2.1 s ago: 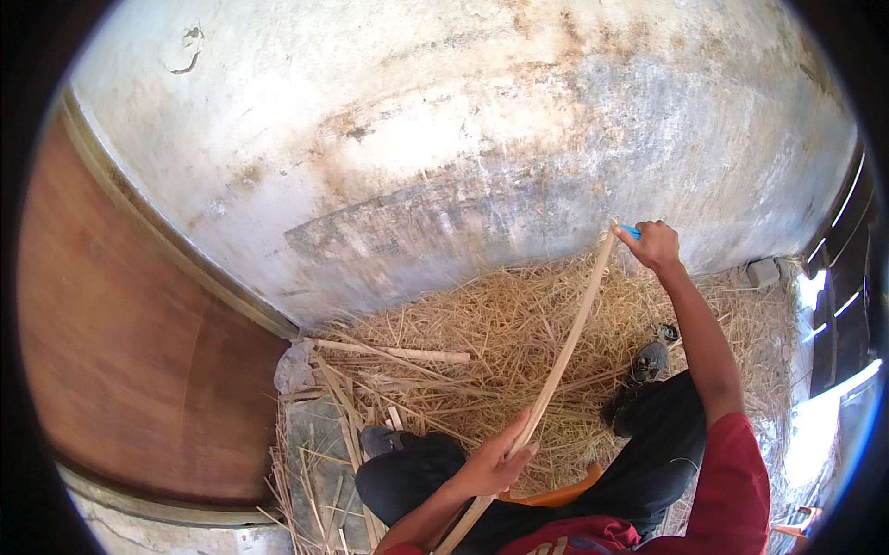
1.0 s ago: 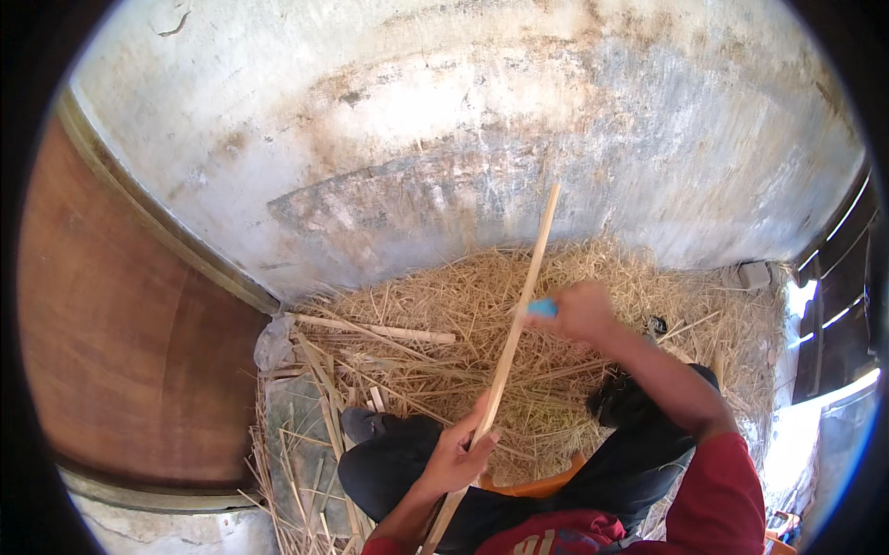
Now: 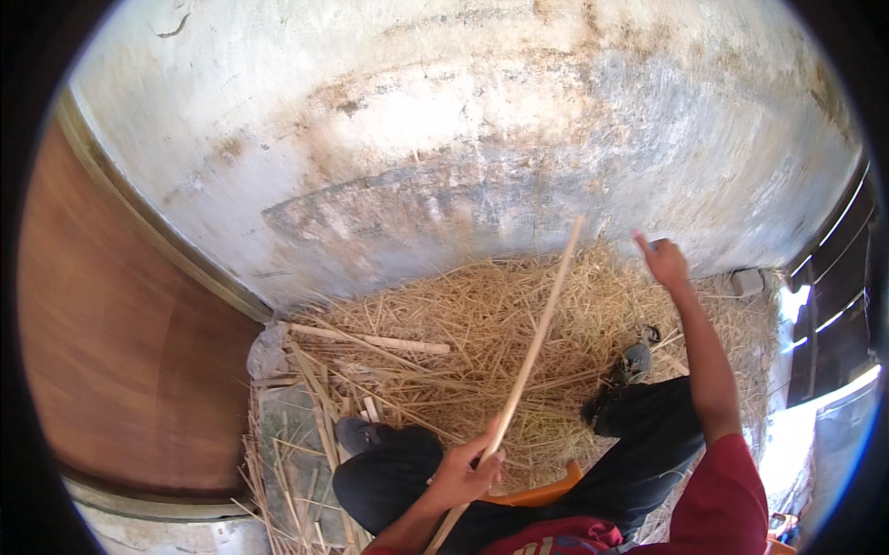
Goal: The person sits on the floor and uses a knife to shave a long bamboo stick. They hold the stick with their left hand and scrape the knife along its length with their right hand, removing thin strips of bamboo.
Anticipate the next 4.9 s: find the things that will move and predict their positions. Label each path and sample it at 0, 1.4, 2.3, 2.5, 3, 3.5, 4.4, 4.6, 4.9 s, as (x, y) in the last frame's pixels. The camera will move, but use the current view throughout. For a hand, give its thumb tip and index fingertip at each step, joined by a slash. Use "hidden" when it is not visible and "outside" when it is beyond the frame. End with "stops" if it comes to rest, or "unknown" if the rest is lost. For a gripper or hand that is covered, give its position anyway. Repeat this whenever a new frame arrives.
long bamboo stick: (522, 379) (516, 379) (534, 370) (538, 373) (544, 379) (496, 367) (505, 380) (525, 387) (557, 402)
blue utility knife: (651, 246) (567, 282) (618, 242) (628, 233) (662, 222) (537, 361) (537, 337) (574, 287) (675, 231)
left hand: (500, 460)/(496, 422) (492, 456)/(490, 414) (498, 465)/(500, 420) (505, 465)/(507, 417) (507, 471)/(508, 425) (486, 433)/(497, 402) (493, 448)/(505, 422) (502, 464)/(515, 437) (500, 519)/(511, 493)
right hand: (634, 234)/(654, 260) (546, 289)/(581, 296) (630, 219)/(630, 248) (615, 209)/(605, 229) (643, 204)/(638, 210) (520, 380)/(555, 356) (520, 353)/(556, 341) (559, 301)/(584, 289) (652, 211)/(663, 241)

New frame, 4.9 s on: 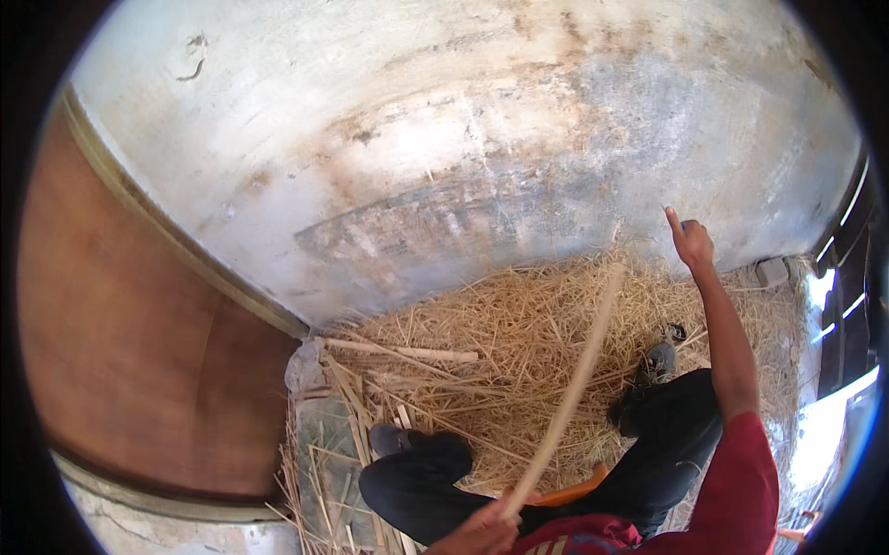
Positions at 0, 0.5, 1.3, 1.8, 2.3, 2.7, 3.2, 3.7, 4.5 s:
long bamboo stick: (569, 400) (539, 378) (545, 400) (634, 415) (533, 405) (522, 410) (531, 414) (612, 417) (513, 420)
blue utility knife: (683, 226) (563, 344) (566, 332) (564, 328) (563, 325) (546, 359) (560, 340) (548, 368) (526, 414)
left hand: (514, 512)/(527, 489) (537, 461)/(532, 429) (546, 496)/(533, 457) (586, 551)/(587, 508) (523, 495)/(526, 453) (511, 491)/(521, 453) (518, 498)/(526, 461) (524, 525)/(533, 494) (499, 490)/(504, 460)
right hand: (659, 209)/(674, 238) (549, 361)/(584, 342) (554, 338)/(578, 323) (658, 199)/(664, 236) (546, 339)/(579, 328) (534, 385)/(566, 354) (541, 363)/(576, 346) (630, 212)/(647, 243) (515, 425)/(547, 400)

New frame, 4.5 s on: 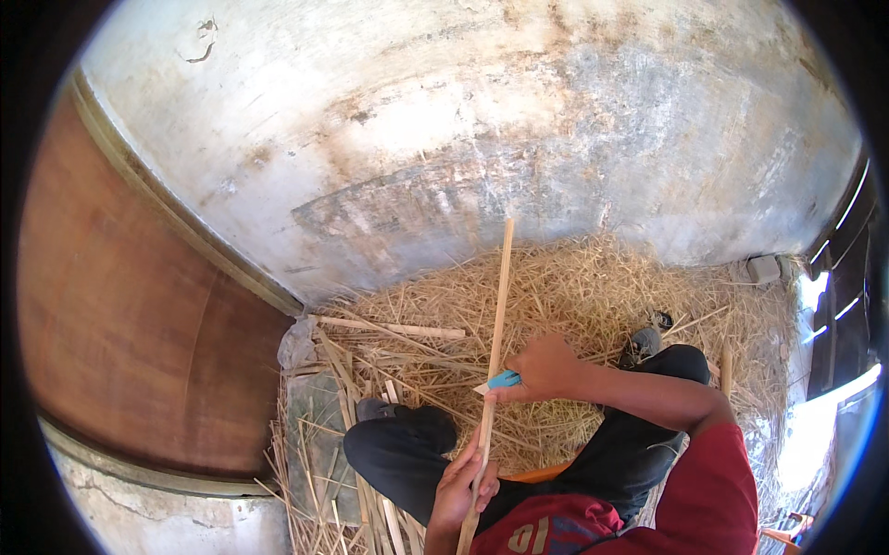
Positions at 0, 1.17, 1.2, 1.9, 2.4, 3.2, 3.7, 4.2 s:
long bamboo stick: (492, 384) (500, 377) (498, 376) (482, 381) (487, 371) (538, 384) (494, 381) (495, 385)
blue utility knife: (506, 380) (529, 305) (527, 304) (538, 319) (509, 374) (595, 216) (520, 360) (522, 318)
left hand: (476, 454)/(483, 425) (490, 454)/(484, 421) (491, 455)/(485, 422) (479, 467)/(470, 434) (483, 452)/(473, 417) (515, 487)/(508, 448) (489, 460)/(483, 428) (493, 462)/(483, 431)
right hand: (493, 389)/(527, 369) (506, 335)/(543, 317) (509, 323)/(544, 307) (517, 339)/(554, 326) (496, 398)/(533, 365) (575, 208)/(602, 235) (504, 382)/(542, 357) (504, 336)/(540, 322)

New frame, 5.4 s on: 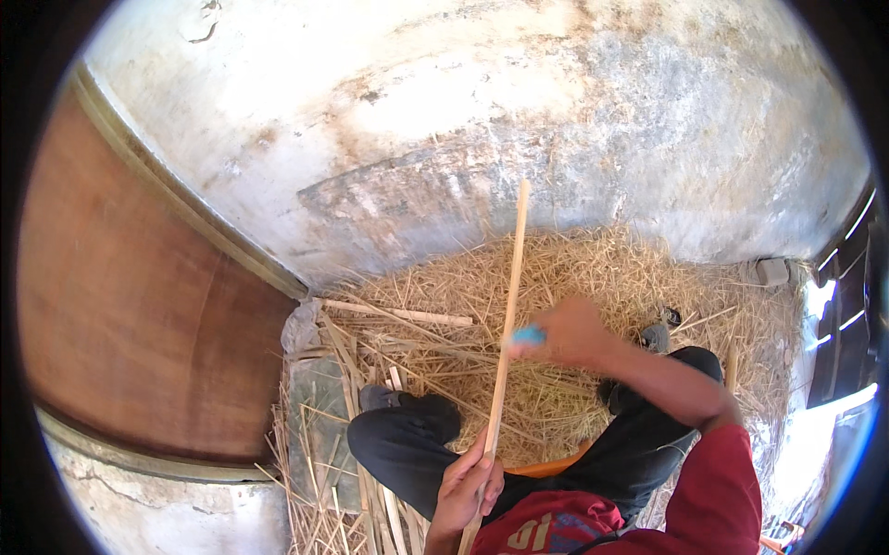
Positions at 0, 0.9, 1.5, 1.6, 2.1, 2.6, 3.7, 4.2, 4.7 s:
long bamboo stick: (501, 366) (563, 380) (504, 371) (503, 377) (501, 371) (505, 379) (523, 361) (523, 369) (611, 378)
blue utility knife: (529, 336) (617, 208) (530, 356) (527, 357) (529, 344) (536, 318) (544, 346) (552, 309) hidden
left hand: (487, 459)/(489, 423) (516, 507)/(523, 481) (493, 473)/(483, 436) (493, 478)/(482, 440) (497, 474)/(491, 440) (493, 483)/(491, 462) (506, 457)/(507, 423) (508, 469)/(505, 429) (533, 523)/(537, 488)
right hand: (512, 360)/(552, 340) (596, 197)/(618, 228) (513, 378)/(554, 354) (514, 365)/(555, 342) (515, 373)/(555, 338) (522, 336)/(557, 325) (532, 351)/(573, 334) (536, 331)/(577, 310) (631, 189)/(649, 226)

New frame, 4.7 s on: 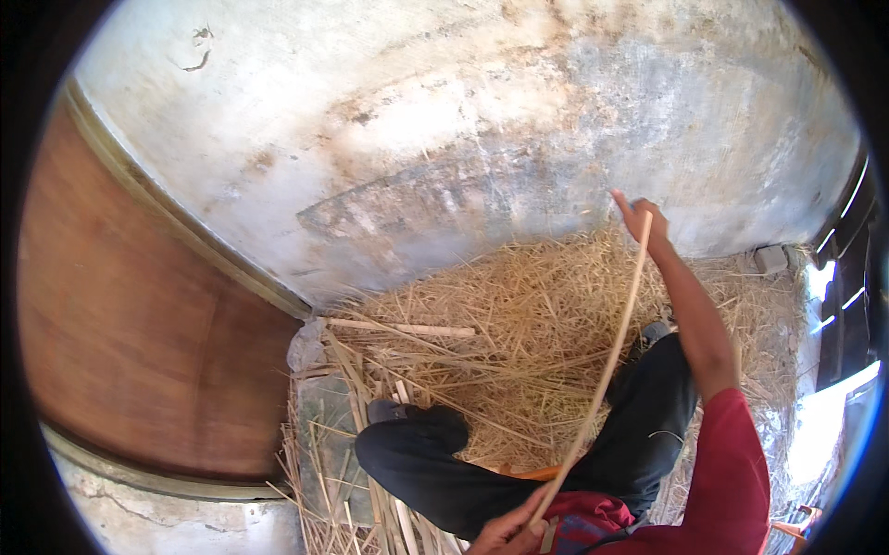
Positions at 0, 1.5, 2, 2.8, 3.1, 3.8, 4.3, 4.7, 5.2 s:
long bamboo stick: (606, 377) (519, 378) (536, 391) (507, 391) (504, 391) (494, 390) (499, 390) (502, 396) (523, 391)
blue utility knife: hidden (548, 265) (579, 227) (538, 290) (533, 306) (564, 279) (521, 378) (527, 380) (566, 250)
left hand: (540, 524)/(541, 490) (520, 477)/(505, 432) (525, 493)/(516, 458) (500, 481)/(502, 440) (499, 476)/(501, 435) (480, 481)/(496, 449) (480, 460)/(484, 474) (486, 469)/(500, 482) (496, 490)/(510, 503)
right hand: (613, 193)/(634, 226) (531, 281)/(564, 273) (563, 228)/(594, 236) (520, 303)/(552, 299) (516, 324)/(548, 308) (540, 279)/(571, 292) (507, 398)/(542, 375) (514, 407)/(548, 376) (537, 258)/(565, 270)

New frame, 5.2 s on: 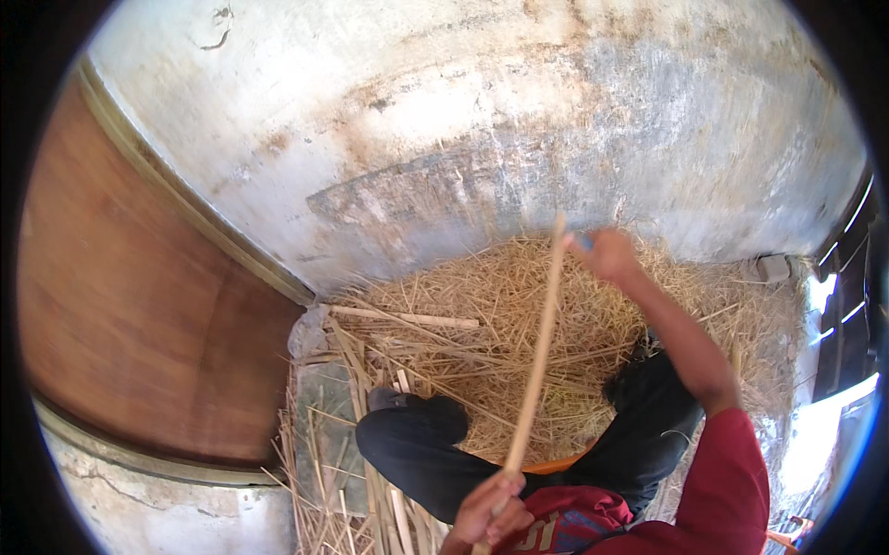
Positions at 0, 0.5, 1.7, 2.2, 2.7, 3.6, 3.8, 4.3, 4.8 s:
long bamboo stick: (536, 377) (513, 370) (518, 341) (541, 352) (526, 355) (542, 340) (542, 342) (558, 353) (528, 358)
blue utility knife: (583, 241) (543, 315) (555, 308) (578, 247) (561, 265) (581, 303) (569, 319) (602, 225) (575, 288)
left hand: (503, 476)/(516, 490) (490, 449)/(493, 464) (490, 437)/(497, 457) (506, 453)/(517, 474) (499, 457)/(510, 474) (510, 446)/(524, 463) (510, 444)/(527, 461) (525, 465)/(536, 470) (505, 458)/(518, 473)
right hand: (556, 247)/(581, 263) (528, 340)/(565, 313) (540, 339)/(574, 312) (553, 263)/(588, 262) (541, 282)/(577, 273) (566, 322)/(591, 309) (553, 346)/(588, 318) (582, 236)/(612, 235) (558, 305)/(587, 298)

